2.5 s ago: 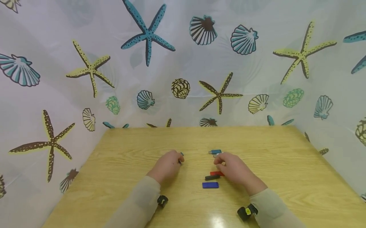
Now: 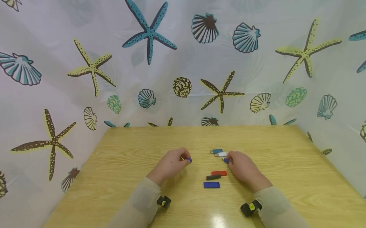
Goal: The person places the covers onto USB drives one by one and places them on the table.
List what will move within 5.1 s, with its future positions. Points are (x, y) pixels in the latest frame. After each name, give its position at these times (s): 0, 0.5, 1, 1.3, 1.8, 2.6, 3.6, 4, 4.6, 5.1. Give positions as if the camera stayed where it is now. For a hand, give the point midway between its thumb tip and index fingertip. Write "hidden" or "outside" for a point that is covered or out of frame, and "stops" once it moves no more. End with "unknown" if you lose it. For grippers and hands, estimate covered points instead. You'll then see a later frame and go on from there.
blue USB drive: (227, 161) (221, 158) (207, 161) (206, 161) (205, 162) (205, 163) (204, 165) (205, 164) stops
blue USB cap: (190, 160) (192, 160) (196, 160) (196, 161) (195, 161) (196, 162) (198, 163) stops
left hand: (191, 158) (194, 158) (197, 158) (198, 159) (197, 159) (198, 159) (200, 162) (207, 166) (203, 161) (201, 160)
right hand: (227, 160) (222, 156) (210, 160) (208, 161) (207, 161) (206, 162) (205, 164) (203, 162) stops

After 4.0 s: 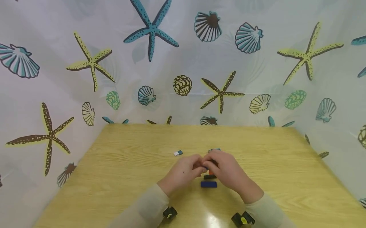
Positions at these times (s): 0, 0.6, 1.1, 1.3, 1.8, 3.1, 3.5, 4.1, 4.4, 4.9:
blue USB drive: (204, 163) (205, 161) (204, 160) (205, 160) (211, 160) (217, 166) stops
blue USB cap: (198, 162) (200, 160) (198, 160) (199, 161) (206, 160) (212, 164) stops
white USB cap: (176, 153) (176, 153) (176, 153) (176, 153) (176, 153) (176, 153) (176, 153) (177, 155) (178, 160) (177, 163)
left hand: (206, 165) (202, 160) (200, 159) (200, 159) (196, 158) (187, 152) (179, 149) (180, 153) (181, 158) (179, 160)
right hand: (203, 161) (205, 159) (204, 159) (207, 159) (213, 156) (219, 163) (218, 160) stops

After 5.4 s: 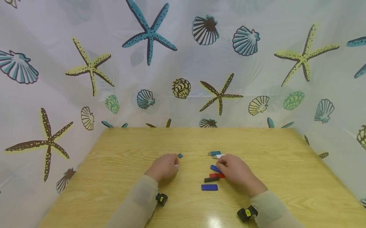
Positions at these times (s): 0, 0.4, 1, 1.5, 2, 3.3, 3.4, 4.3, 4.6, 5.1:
white USB drive: (219, 156) (219, 156) (219, 156) (219, 160) (221, 161) (205, 161) (205, 161) (203, 163) stops
white USB cap: (177, 165) (182, 158) (185, 157) (186, 159) (187, 159) (194, 159) (194, 160) (196, 161) stops
left hand: (178, 163) (184, 156) (187, 156) (189, 157) (190, 157) (196, 159) (196, 159) (198, 160) stops
right hand: (216, 162) (218, 160) (219, 154) (220, 157) (222, 159) (205, 160) (205, 160) (203, 161) stops

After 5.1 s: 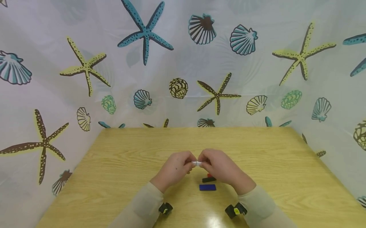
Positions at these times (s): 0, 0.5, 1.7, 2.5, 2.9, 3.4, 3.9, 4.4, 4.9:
white USB drive: (200, 163) (202, 162) (217, 164) stops
white USB cap: (194, 163) (196, 161) (213, 163) stops
teal USB drive: (213, 153) (213, 153) (213, 153) (213, 153) (213, 153) (213, 153) (213, 153) (210, 154) (219, 160)
left hand: (196, 162) (197, 160) (186, 154) (182, 152) (181, 158) (180, 162) (184, 156) (185, 155) (187, 156)
right hand: (199, 162) (202, 160) (218, 158) (216, 157) (215, 158) (214, 156) (212, 154) (210, 154) (219, 156)

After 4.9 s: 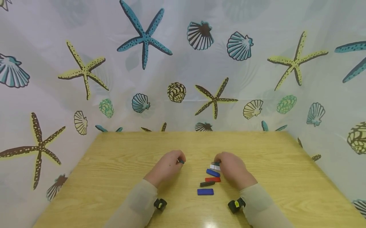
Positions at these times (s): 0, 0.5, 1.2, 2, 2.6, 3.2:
teal USB drive: (217, 163) (217, 164) (201, 160) (197, 161) (197, 163) (198, 170)
teal USB cap: (182, 162) (183, 162) (186, 160) (189, 160) (192, 161) (195, 169)
left hand: (185, 160) (185, 160) (189, 157) (191, 158) (193, 159) (196, 165)
right hand: (217, 160) (219, 162) (201, 160) (197, 160) (197, 161) (199, 169)

